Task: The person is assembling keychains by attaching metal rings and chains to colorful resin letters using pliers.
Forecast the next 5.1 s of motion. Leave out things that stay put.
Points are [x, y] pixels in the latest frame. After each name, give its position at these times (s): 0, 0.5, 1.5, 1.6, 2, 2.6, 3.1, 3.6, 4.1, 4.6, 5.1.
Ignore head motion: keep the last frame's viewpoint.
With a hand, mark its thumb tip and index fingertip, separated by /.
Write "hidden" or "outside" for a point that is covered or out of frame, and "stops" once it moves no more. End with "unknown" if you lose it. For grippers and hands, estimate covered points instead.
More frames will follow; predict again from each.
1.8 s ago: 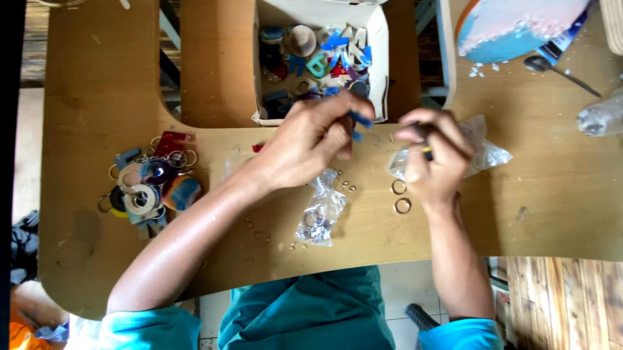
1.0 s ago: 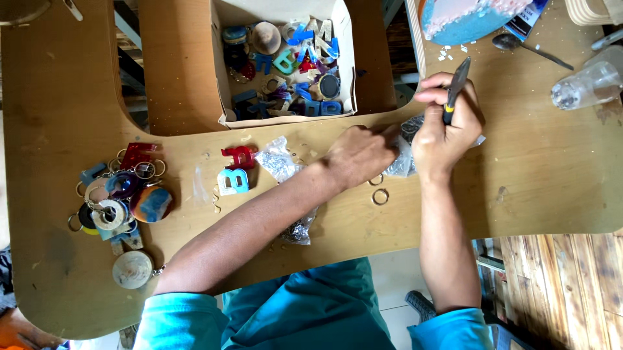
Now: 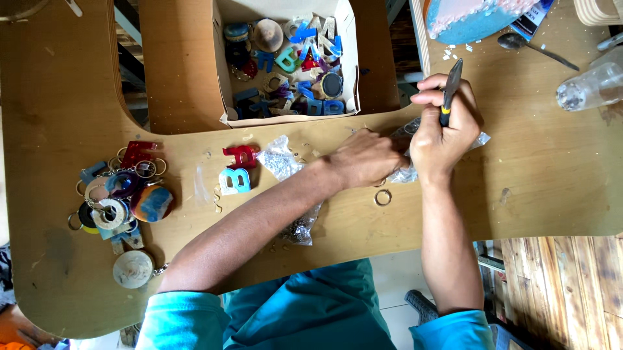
black and yellow pliers: [450, 94] [444, 95] [401, 110] [379, 115] [374, 124] [380, 121] [380, 129] [371, 136] [369, 138] [373, 138] [361, 149]
blue resin letter: hidden hidden [300, 133] [289, 133] [283, 137] [261, 125] [264, 129] [291, 153] [297, 160] [296, 158] [277, 144]
metal key ring with chain: hidden hidden [352, 139] [343, 139] [343, 141] [309, 131] [309, 138] [324, 155] [327, 154] [328, 157] [315, 142]
left hand: [392, 168]/[394, 171] [392, 165]/[396, 172] [345, 142]/[351, 134] [330, 138]/[337, 130] [326, 139]/[333, 133] [293, 121]/[295, 122] [291, 131]/[297, 127] [311, 154]/[319, 145] [323, 157]/[325, 150] [323, 163]/[329, 158] [309, 151]/[318, 147]
right hand: [431, 94]/[413, 103] [428, 96]/[410, 103] [373, 142]/[362, 129] [352, 157]/[344, 139] [352, 161]/[350, 152] [341, 148]/[341, 142] [340, 146]/[340, 142] [335, 154]/[335, 149] [334, 153]/[335, 149] [335, 153]/[336, 150] [339, 157]/[328, 148]

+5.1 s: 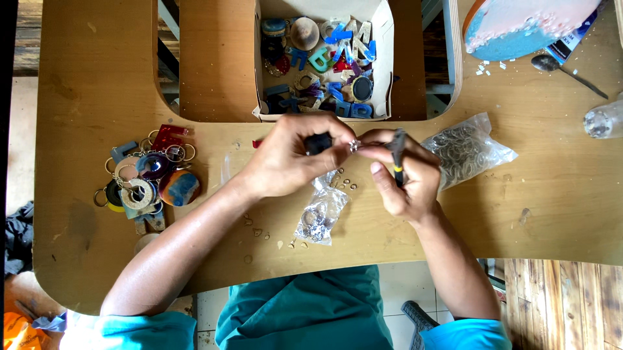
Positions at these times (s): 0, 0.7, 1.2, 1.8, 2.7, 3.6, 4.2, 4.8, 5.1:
black and yellow pliers: [398, 156] [364, 165] [365, 166] [369, 165] [361, 156] [365, 158] [365, 158] [351, 167] [346, 175]
blue resin letter: [317, 143] [307, 135] [305, 136] [305, 135] [304, 145] [298, 138] [299, 139] [290, 145] [288, 150]
metal key ring with chain: [353, 145] [346, 132] [348, 134] [347, 134] [327, 138] [328, 151] [331, 134] [314, 161] [309, 168]
left hand: [348, 153]/[358, 150] [345, 136]/[352, 130] [345, 138]/[353, 132] [344, 139]/[352, 136] [331, 137]/[329, 134] [333, 137]/[334, 137] [330, 132]/[333, 129] [314, 152]/[314, 156] [308, 160]/[308, 168]
right hand: [375, 161]/[363, 152] [362, 181]/[341, 174] [362, 182]/[339, 176] [370, 174]/[361, 183] [374, 165]/[373, 170] [375, 166]/[372, 171] [374, 164]/[367, 172] [362, 175]/[370, 183] [358, 181]/[367, 189]

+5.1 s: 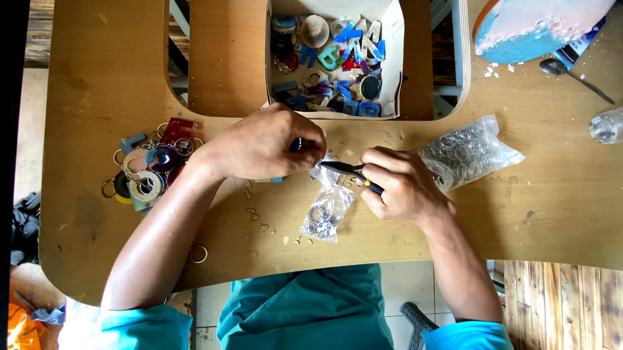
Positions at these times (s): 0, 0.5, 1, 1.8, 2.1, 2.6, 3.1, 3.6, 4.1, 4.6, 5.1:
black and yellow pliers: [353, 172] [355, 169] [361, 166] [382, 156] [399, 165] [415, 185] [418, 189] [431, 209] [407, 197] [398, 200] [398, 190]
blue resin letter: [298, 145] [291, 138] [291, 133] [287, 135] [291, 155] [292, 164] [293, 165] [296, 167] [309, 174] [327, 192] [337, 191]
metal key ring with chain: [318, 164] [317, 156] [320, 149] [322, 149] [330, 157] [334, 159] [334, 158] [336, 147] [346, 153] [358, 180] [361, 173]
small metal jump ring: hidden hidden hidden [347, 142] [367, 151] [381, 176] [383, 178] [390, 198] [378, 175] [367, 180] [367, 168]
left hand: [317, 156]/[317, 164] [315, 149]/[316, 159] [318, 143]/[317, 153] [316, 141]/[318, 156] [322, 151]/[321, 167] [324, 153]/[327, 170] [328, 150]/[328, 168] [330, 138]/[330, 160] [342, 147]/[338, 164] [344, 182]/[356, 188] [358, 178]/[367, 182]
right hand: [365, 179]/[374, 187] [361, 177]/[376, 185] [366, 172]/[378, 182] [397, 170]/[406, 180] [411, 183]/[423, 193] [437, 205]/[429, 189] [436, 208]/[433, 202] [432, 221]/[420, 223] [419, 209]/[416, 232] [410, 208]/[415, 234] [407, 198]/[410, 223]

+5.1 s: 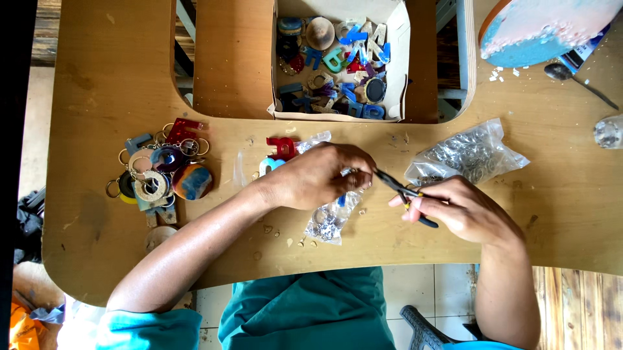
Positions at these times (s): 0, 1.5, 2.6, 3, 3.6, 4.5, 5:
black and yellow pliers: [404, 192] [413, 140] [420, 145] [418, 152] [413, 157] [414, 162] [404, 176]
blue resin letter: [344, 192] [332, 160] [336, 162] [336, 163] [338, 174] [342, 183] [342, 174]
metal key ring with chain: [368, 175] [366, 162] [370, 162] [370, 161] [370, 169] stops
small metal jump ring: [374, 170] [370, 157] [373, 159] [374, 160] stops
left hand: [365, 180]/[374, 184] [364, 158]/[367, 155] [367, 159]/[371, 156] [365, 159]/[371, 156] [366, 169]/[371, 165] [370, 168]/[374, 165] [371, 163]/[369, 161]
right hand: [414, 201]/[416, 225] [374, 160]/[380, 155] [376, 161]/[383, 157] [380, 157]/[383, 158] [379, 158]/[382, 157] [379, 165]/[383, 163] [378, 166]/[381, 169]

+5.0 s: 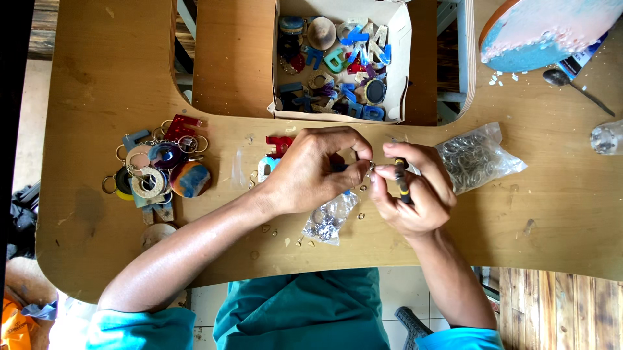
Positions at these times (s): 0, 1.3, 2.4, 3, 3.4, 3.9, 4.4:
black and yellow pliers: [402, 178] [410, 166] [384, 160] [380, 164] [379, 165] [383, 160] [389, 164]
blue resin letter: [340, 175] [342, 175] [321, 154] [322, 157] [323, 159] [325, 163] [326, 165]
metal key ring with chain: [370, 168] [374, 172] [354, 147] [354, 148] [354, 148] [354, 148] [364, 151]
small metal jump ring: [372, 166] [376, 170] [359, 147] [356, 151] [352, 154] [357, 148] [367, 150]
left hand: [369, 164]/[367, 162] [373, 170]/[378, 168] [355, 145]/[361, 147] [357, 151]/[357, 155] [351, 150]/[353, 160] [354, 143]/[362, 150] [361, 147]/[366, 149]
right hand: [376, 168]/[379, 171] [377, 169]/[383, 169] [391, 162]/[381, 163] [391, 167]/[382, 173] [395, 166]/[384, 173] [393, 160]/[383, 165] [391, 161]/[379, 166]

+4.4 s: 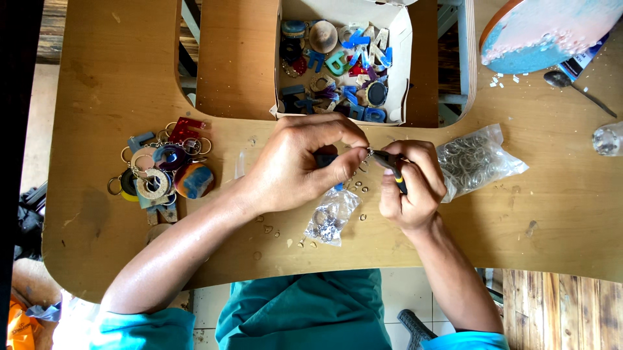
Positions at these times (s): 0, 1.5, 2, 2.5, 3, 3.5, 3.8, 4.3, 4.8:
black and yellow pliers: [391, 164] [380, 171] [382, 170] [382, 176] [376, 181] [375, 181] [375, 184] [377, 186] [381, 176]
blue resin letter: [329, 165] [323, 166] [316, 162] [310, 159] [325, 156] [331, 163] [330, 164] [330, 162] [331, 158]
metal key ring with chain: [367, 152] [350, 162] [342, 161] [349, 172] [346, 178] [345, 183] [343, 183] [343, 183] [347, 171]
small metal jump ring: [370, 151] [355, 160] [355, 162] [356, 170] [350, 175] [349, 177] [347, 179] [348, 178] [354, 161]
left hand: [364, 148]/[369, 149] [352, 150]/[358, 154] [323, 173]/[320, 179] [321, 178]/[338, 158] [335, 185]/[349, 154] [324, 175]/[353, 166] [326, 174]/[350, 168] [332, 172]/[349, 168] [332, 168]/[346, 155]
right hand: [394, 161]/[382, 167] [384, 166]/[377, 177] [383, 170]/[377, 177] [385, 172]/[384, 183] [379, 177]/[379, 186] [379, 186]/[383, 186] [377, 189]/[377, 186] [380, 192]/[367, 195] [385, 181]/[370, 188]

